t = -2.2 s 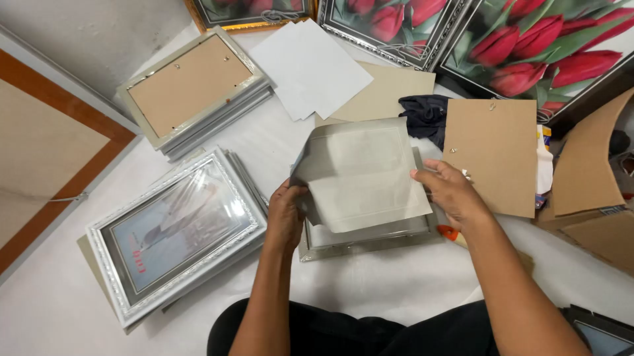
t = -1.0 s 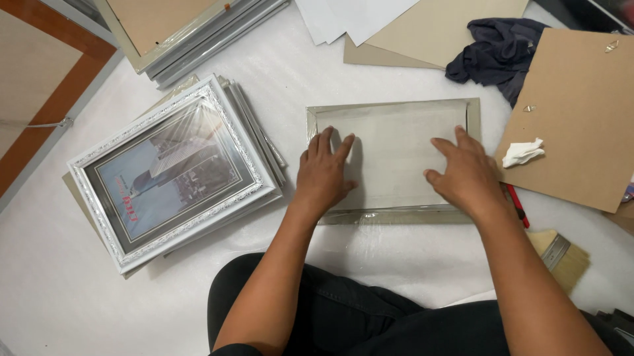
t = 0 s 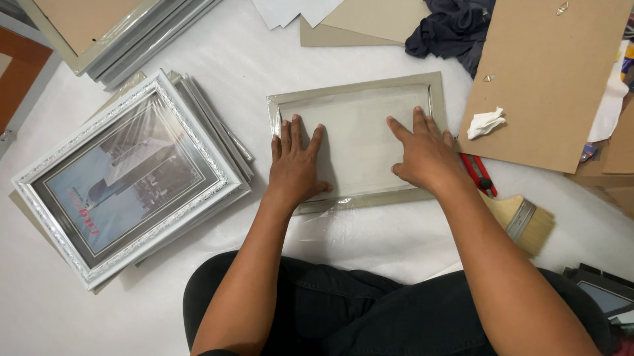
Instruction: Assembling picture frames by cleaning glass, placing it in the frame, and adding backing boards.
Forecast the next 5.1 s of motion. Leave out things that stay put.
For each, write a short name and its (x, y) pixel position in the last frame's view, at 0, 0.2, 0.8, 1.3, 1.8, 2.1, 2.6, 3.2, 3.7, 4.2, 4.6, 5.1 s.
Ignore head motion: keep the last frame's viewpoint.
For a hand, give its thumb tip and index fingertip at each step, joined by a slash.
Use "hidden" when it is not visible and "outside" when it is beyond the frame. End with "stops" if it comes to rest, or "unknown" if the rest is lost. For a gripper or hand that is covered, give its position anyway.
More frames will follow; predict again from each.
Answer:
left hand: (328, 189)/(318, 127) (327, 187)/(318, 123) (327, 187)/(320, 132) (327, 190)/(322, 136) (374, 248)/(376, 252) (370, 257)/(372, 261) (348, 185)/(351, 183) (378, 211)/(361, 174) (337, 158)/(321, 124) (335, 153)/(316, 113) (342, 165)/(323, 114) (345, 167)/(330, 130)
right hand: (398, 169)/(394, 122) (400, 167)/(397, 126) (392, 183)/(398, 136) (393, 180)/(400, 137) (384, 176)/(393, 140) (387, 176)/(394, 142) (401, 138)/(416, 111) (385, 171)/(385, 152) (398, 153)/(400, 125) (387, 139)/(392, 103) (392, 149)/(396, 120) (391, 159)/(396, 132)

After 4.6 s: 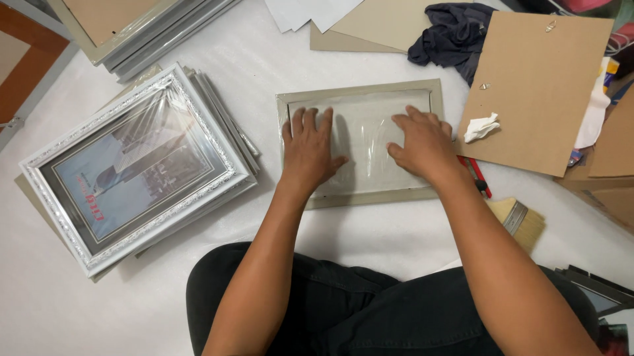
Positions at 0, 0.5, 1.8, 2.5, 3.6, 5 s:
grey paper sheet: (363, 144) (360, 144) (360, 156) (360, 156) (360, 156) (373, 155)
grey-beige picture frame: (363, 144) (363, 144) (363, 159) stops
left hand: (344, 161)/(327, 110) (348, 163)/(333, 127) (298, 132)/(295, 103) (300, 132)/(296, 112) (297, 127)/(303, 115) (360, 162)/(359, 132)
right hand: (392, 146)/(396, 119) (392, 155)/(396, 131) (406, 125)/(420, 91) (403, 129)/(409, 101) (400, 129)/(399, 100) (425, 120)/(431, 108)

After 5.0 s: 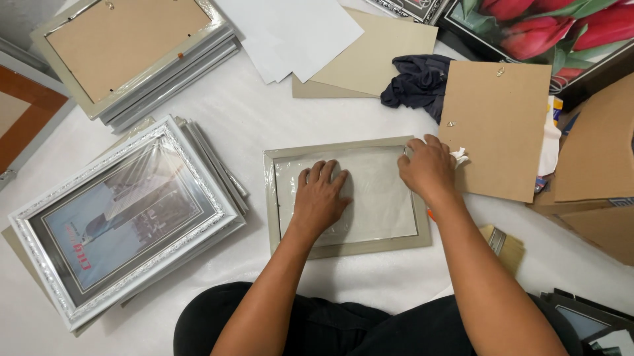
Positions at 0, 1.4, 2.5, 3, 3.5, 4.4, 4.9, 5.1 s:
grey paper sheet: (359, 194) (346, 260) (346, 260) hidden hidden hidden hidden hidden
brown backing board: (493, 130) (581, 59) (348, 162) (344, 187) (343, 195) stops
left hand: (347, 200)/(345, 173) (354, 186)/(338, 153) (272, 174)/(268, 171) (283, 197)/(268, 188) (282, 205)/(271, 199) (277, 210)/(273, 204) (315, 224)/(305, 185) (322, 220)/(306, 184)
right hand: (404, 158)/(409, 147) (577, 59)/(565, 46) (426, 158)/(434, 127) (410, 187)/(411, 167) (405, 197)/(410, 176) (411, 196)/(407, 192) (392, 205)/(392, 175) (373, 214)/(377, 178)

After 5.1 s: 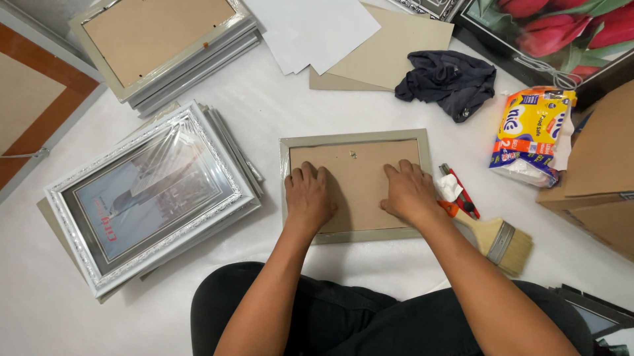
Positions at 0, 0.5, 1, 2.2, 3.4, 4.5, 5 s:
grey-beige picture frame: (357, 186) (357, 186) (357, 186) (357, 186) (357, 186) (357, 186) (381, 186)
brown backing board: (357, 186) (358, 183) (361, 182) (360, 178) (369, 188) (364, 192) (377, 191)
left hand: (332, 207)/(318, 171) (339, 196)/(341, 164) (341, 207)/(342, 159) (320, 224)/(318, 175) (329, 187)/(326, 174) (330, 190)/(319, 156) (320, 217)/(295, 205)
right hand: (383, 203)/(388, 169) (374, 203)/(372, 161) (376, 202)/(372, 159) (397, 214)/(385, 177) (409, 184)/(413, 161) (402, 189)/(405, 147) (494, 194)/(495, 185)

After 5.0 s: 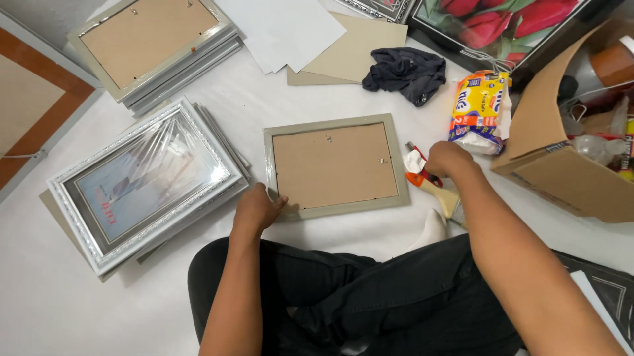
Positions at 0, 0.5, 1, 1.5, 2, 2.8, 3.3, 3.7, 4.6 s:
grey-beige picture frame: (335, 166) (340, 176) (334, 166) (335, 168) (335, 170) (319, 177) (323, 174) (321, 174) (330, 177)
paintbrush with orange-tipped handle: (448, 201) (450, 199) (315, 212) (399, 164) (405, 158) (365, 123) (278, 190) (245, 155) (335, 143)
left hand: (284, 200)/(263, 193) (283, 204)/(275, 210) (287, 201)/(270, 206) (291, 202)/(273, 207) (288, 199)/(265, 205) (280, 181)/(268, 192) (272, 186)/(270, 182) (276, 186)/(269, 180) (285, 190)/(274, 182)
right hand: (434, 170)/(436, 165) (437, 172)/(450, 160) (324, 186)/(323, 183) (401, 148)/(412, 149) (408, 141)/(414, 147) (384, 125)/(384, 130) (311, 184)/(309, 186) (281, 142)/(281, 147) (369, 159)/(363, 152)

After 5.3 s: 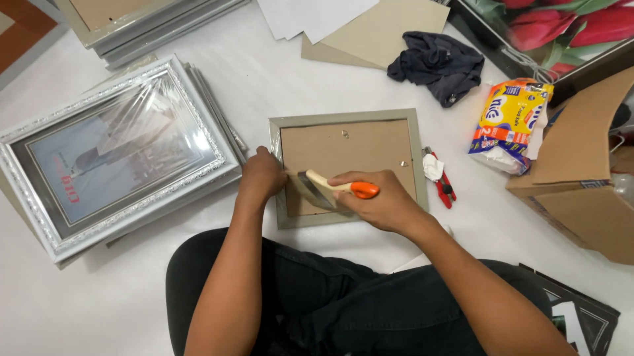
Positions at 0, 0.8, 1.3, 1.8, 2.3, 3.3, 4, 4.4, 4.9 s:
paintbrush with orange-tipped handle: (321, 186) (360, 195) (334, 211) (421, 173) (435, 135) (329, 195) (411, 136) (413, 155) (434, 123)
left hand: (282, 175)/(265, 162) (285, 176)/(270, 163) (289, 178)/(271, 165) (290, 176)/(272, 163) (290, 178)/(273, 163) (285, 170)/(278, 162) (286, 174)/(280, 163) (289, 176)/(277, 163) (289, 172)/(273, 163)
right hand: (341, 198)/(333, 183) (370, 186)/(368, 182) (350, 209)/(343, 203) (432, 158)/(432, 160) (452, 134)/(448, 131) (348, 201)/(341, 185) (423, 132)/(422, 122) (431, 149)/(424, 141) (446, 128)/(442, 116)

